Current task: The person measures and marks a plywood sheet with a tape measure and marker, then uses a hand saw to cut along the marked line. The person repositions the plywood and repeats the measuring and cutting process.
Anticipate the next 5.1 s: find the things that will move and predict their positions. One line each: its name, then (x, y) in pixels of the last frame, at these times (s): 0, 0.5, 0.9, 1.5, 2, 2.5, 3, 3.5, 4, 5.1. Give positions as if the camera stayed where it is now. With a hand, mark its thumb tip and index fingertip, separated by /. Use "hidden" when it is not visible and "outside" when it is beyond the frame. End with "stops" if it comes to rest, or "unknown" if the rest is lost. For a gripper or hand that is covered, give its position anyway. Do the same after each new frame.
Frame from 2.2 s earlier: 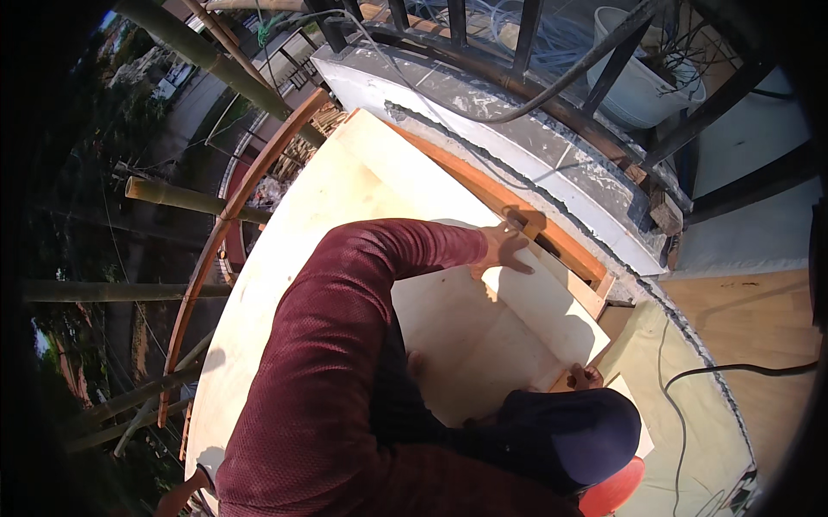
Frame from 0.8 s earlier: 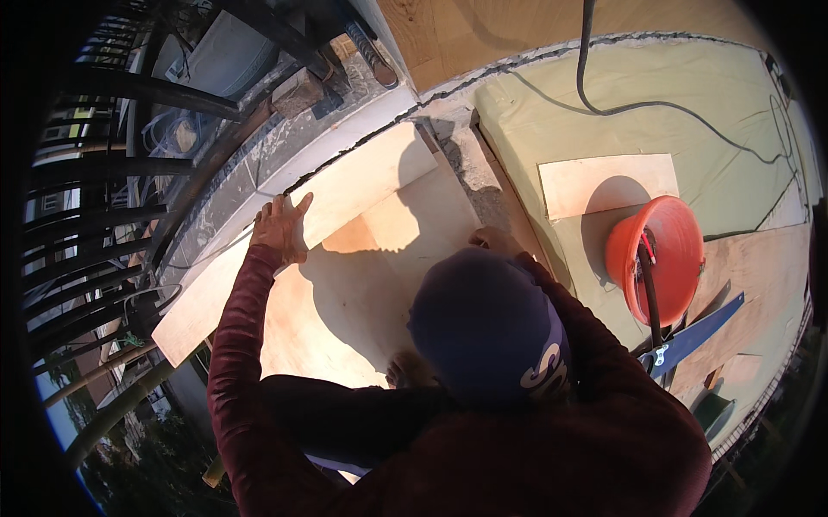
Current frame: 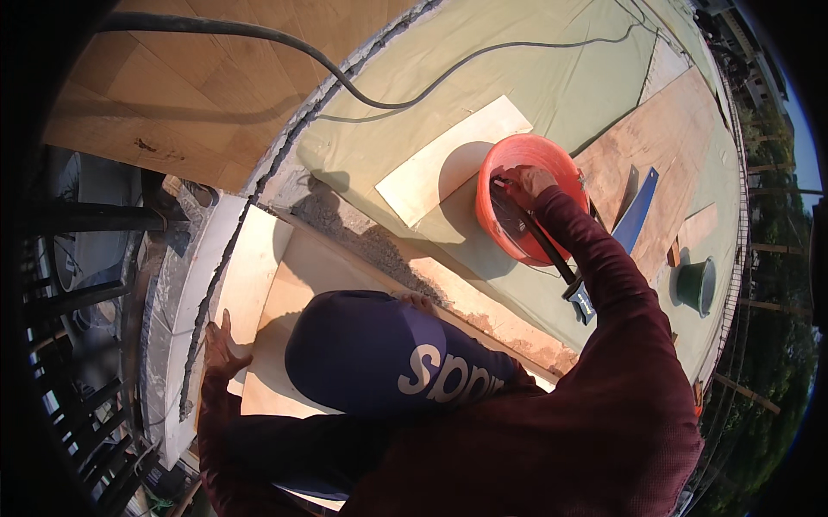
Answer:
long narrow plywood strip: (233, 330) (234, 312) (230, 346) (230, 346) (230, 346) (230, 346) (230, 346) (240, 353) (239, 328) (191, 374)
red marker with white cap: (505, 181) (487, 177) (289, 245) (370, 134) (301, 286) (300, 301) (339, 229) (313, 233) (314, 245) (318, 242)
left hand: (248, 362)/(219, 311) (275, 281)/(271, 254) (287, 288)/(289, 278) (304, 334)/(308, 337) (285, 317)/(287, 297) (291, 320)/(287, 314) (232, 368)/(240, 366) (248, 398)/(262, 397) (228, 397)/(240, 394) (187, 472)/(185, 464)
right hand: (513, 183)/(508, 177) (511, 133)/(495, 142) (282, 198)/(277, 212) (361, 115)/(352, 140) (314, 287)/(308, 279) (316, 300)/(316, 289) (329, 244)/(326, 235) (313, 240)/(292, 228) (315, 257)/(304, 247) (310, 267)/(307, 239)

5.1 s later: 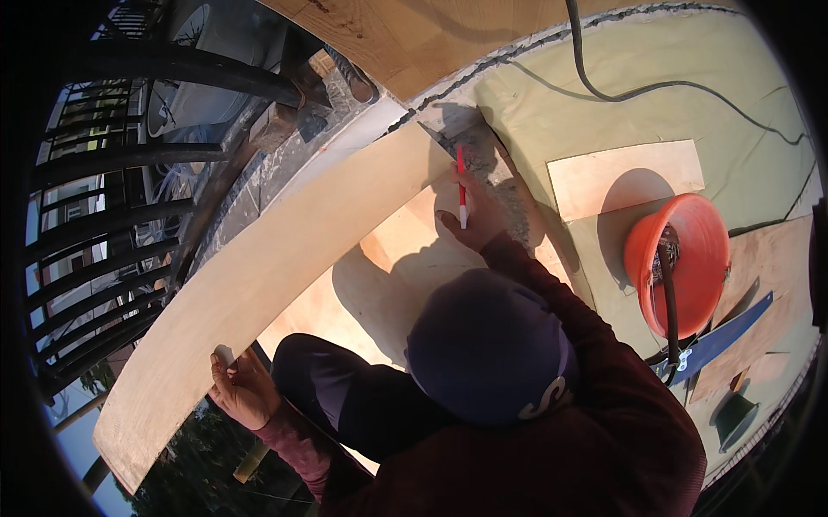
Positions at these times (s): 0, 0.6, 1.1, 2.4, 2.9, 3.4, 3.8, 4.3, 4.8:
long narrow plywood strip: (265, 269) (252, 368) hidden (484, 133) (462, 149) (486, 112) (521, 83) (518, 81) (525, 76)
red marker with white cap: (462, 187) (466, 186) (523, 201) (564, 249) (521, 155) (576, 114) (524, 118) (522, 104) (522, 110)
left hand: (211, 361)/(212, 351) (350, 368)/(297, 320) unknown
right hand: (444, 210)/(455, 180) (462, 215)/(453, 195) (496, 187)/(503, 172) (550, 272)/(547, 258) (499, 164)/(501, 148) (552, 114)/(558, 104) (524, 138)/(510, 119) (513, 127)/(508, 109) (509, 124)/(508, 114)

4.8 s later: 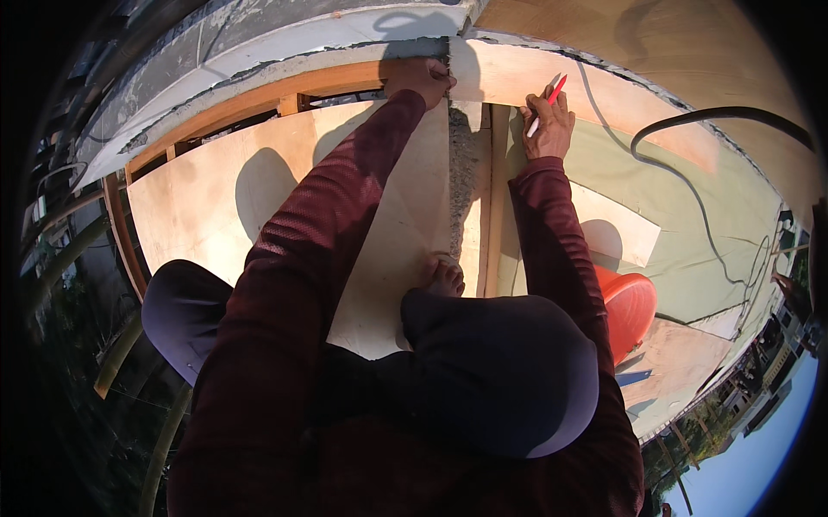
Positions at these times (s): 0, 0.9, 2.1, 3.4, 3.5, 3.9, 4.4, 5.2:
long narrow plywood strip: (589, 90) (601, 96) (576, 92) (305, 145) (265, 158) (253, 148) (278, 117) (290, 105)
red marker with white cap: (546, 106) (520, 104) (536, 112) (464, 188) (493, 168) (471, 145) (467, 136) (452, 119)
left hand: (456, 81)/(442, 74) (450, 70)/(439, 56) (430, 96)/(421, 98) (166, 207)/(142, 197) (232, 218)/(216, 153) (274, 183)/(273, 112) (288, 141)/(311, 73) (296, 150)/(326, 81)
right hand: (523, 108)/(530, 100) (501, 112)/(504, 96) (513, 126)/(519, 101) (447, 205)/(445, 181) (471, 180)/(474, 158) (450, 156)/(454, 135) (445, 147)/(452, 127) (426, 122)/(439, 104)

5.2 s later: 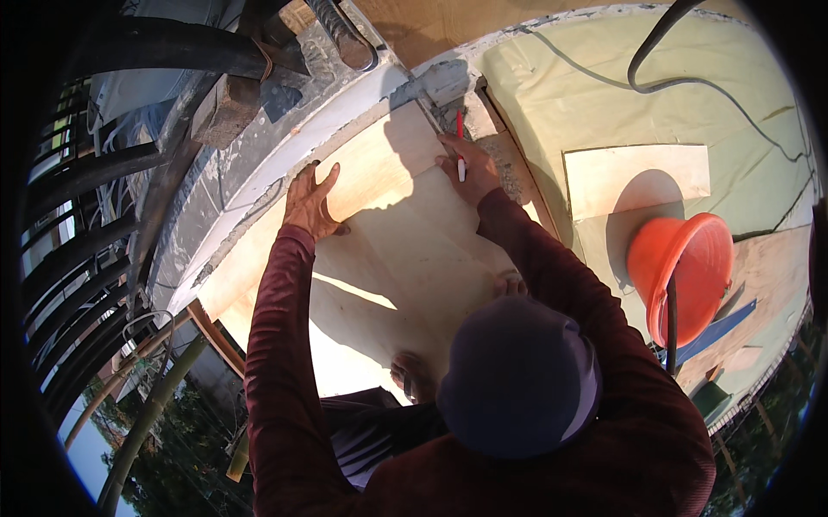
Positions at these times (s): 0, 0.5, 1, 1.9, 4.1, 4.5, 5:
long narrow plywood strip: (317, 200) (319, 193) (318, 194) (301, 229) (312, 207) (320, 194) (318, 188)
red marker with white cap: (461, 145) (464, 147) (463, 148) (479, 151) (457, 120) (471, 137) (482, 132)
left hand: (344, 231)/(338, 164) (347, 235)/(341, 167) (342, 236)/(339, 169) (355, 235)/(354, 172) (316, 253)/(298, 191) (304, 255)/(290, 193) (332, 225)/(306, 165)
right hand: (440, 160)/(442, 138) (438, 165)/(445, 141) (439, 165)/(446, 142) (459, 165)/(465, 135) (440, 142)/(440, 116) (440, 154)/(453, 131) (460, 135)/(467, 118)

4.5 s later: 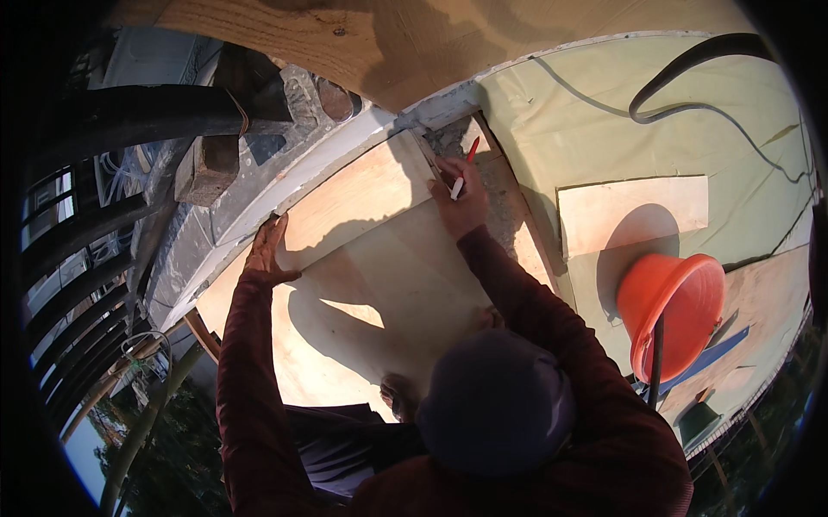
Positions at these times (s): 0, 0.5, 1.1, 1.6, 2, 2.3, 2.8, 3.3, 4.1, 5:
long narrow plywood strip: (310, 226) (309, 218) (311, 224) (310, 226) (309, 226) (309, 227) (305, 226) (282, 263) (233, 331) (230, 289)
red marker with white cap: (464, 168) (474, 166) (479, 159) (479, 159) (477, 161) (479, 160) (495, 168) (427, 249) (279, 321) (262, 248)
left hand: (297, 277)/(283, 215) (325, 250)/(299, 189) (353, 233)/(333, 172) (356, 233)/(333, 173) (358, 231)/(336, 172) (361, 231)/(338, 170) (359, 230)/(338, 170) (358, 241)/(331, 207) (249, 331)/(245, 332) (223, 308)/(219, 311)
right hand: (432, 185)/(446, 161) (452, 170)/(461, 150) (463, 152)/(461, 142) (455, 161)/(453, 158) (454, 165)/(449, 163) (456, 163)/(454, 162) (473, 155)/(471, 151) (394, 255)/(390, 247) (289, 333)/(280, 324) (287, 266)/(255, 248)

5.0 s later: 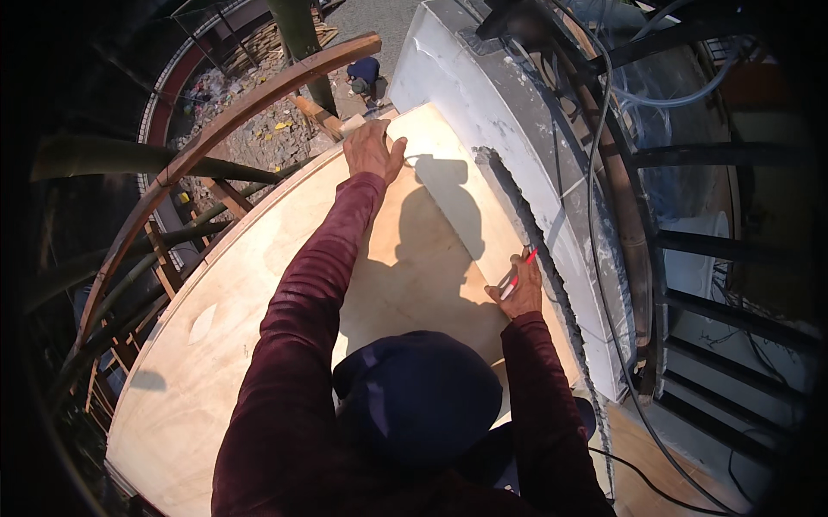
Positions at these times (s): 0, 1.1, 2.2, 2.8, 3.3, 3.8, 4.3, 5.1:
long narrow plywood strip: (498, 239) (539, 318) (536, 307) (536, 294) (535, 289) (532, 283) (550, 294) (543, 338)
red marker with white cap: (519, 274) (541, 322) (542, 316) (488, 210) (470, 199) (469, 201) (501, 332) (538, 514)
left hand: (403, 143)/(388, 122) (441, 215)/(431, 190) (437, 208)/(429, 183) (438, 209)/(424, 186) (438, 210)/(425, 187) (439, 210)/(426, 186) (445, 209)/(433, 172) (499, 263)/(513, 256)
right hand: (492, 292)/(515, 260) (520, 338)/(537, 310) (525, 327)/(536, 303) (477, 200)/(471, 194) (451, 193)/(450, 188) (451, 193)/(451, 188) (490, 329)/(487, 323) (549, 507)/(542, 498)

